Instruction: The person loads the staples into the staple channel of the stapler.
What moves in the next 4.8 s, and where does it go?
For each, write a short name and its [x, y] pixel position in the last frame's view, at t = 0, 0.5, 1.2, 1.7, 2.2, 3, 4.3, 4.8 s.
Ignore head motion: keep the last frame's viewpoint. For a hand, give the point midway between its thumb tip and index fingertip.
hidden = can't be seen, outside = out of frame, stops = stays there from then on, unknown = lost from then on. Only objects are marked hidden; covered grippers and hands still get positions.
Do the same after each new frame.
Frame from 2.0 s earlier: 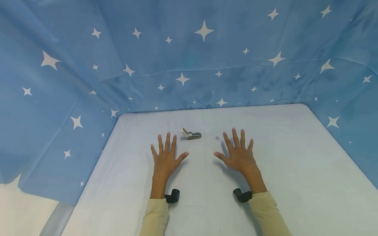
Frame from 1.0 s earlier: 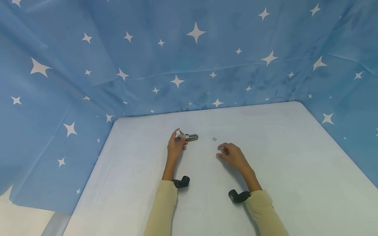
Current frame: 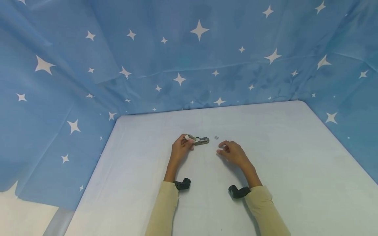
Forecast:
right hand: [222, 149] [224, 139] [221, 139] [224, 136] [224, 139] [221, 136] [220, 136] [212, 136]

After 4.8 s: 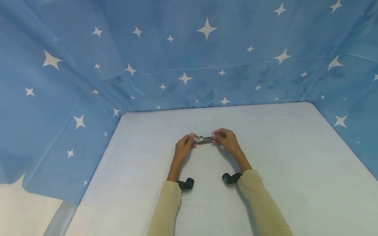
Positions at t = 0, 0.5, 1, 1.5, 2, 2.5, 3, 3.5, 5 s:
small strip of silver staples: [213, 136] [208, 138] [206, 138] [206, 138] [205, 139] hidden hidden hidden hidden
left hand: [197, 136] [198, 136] [198, 136] [198, 137] [198, 137] [198, 137] [198, 138] [200, 138] [206, 138]

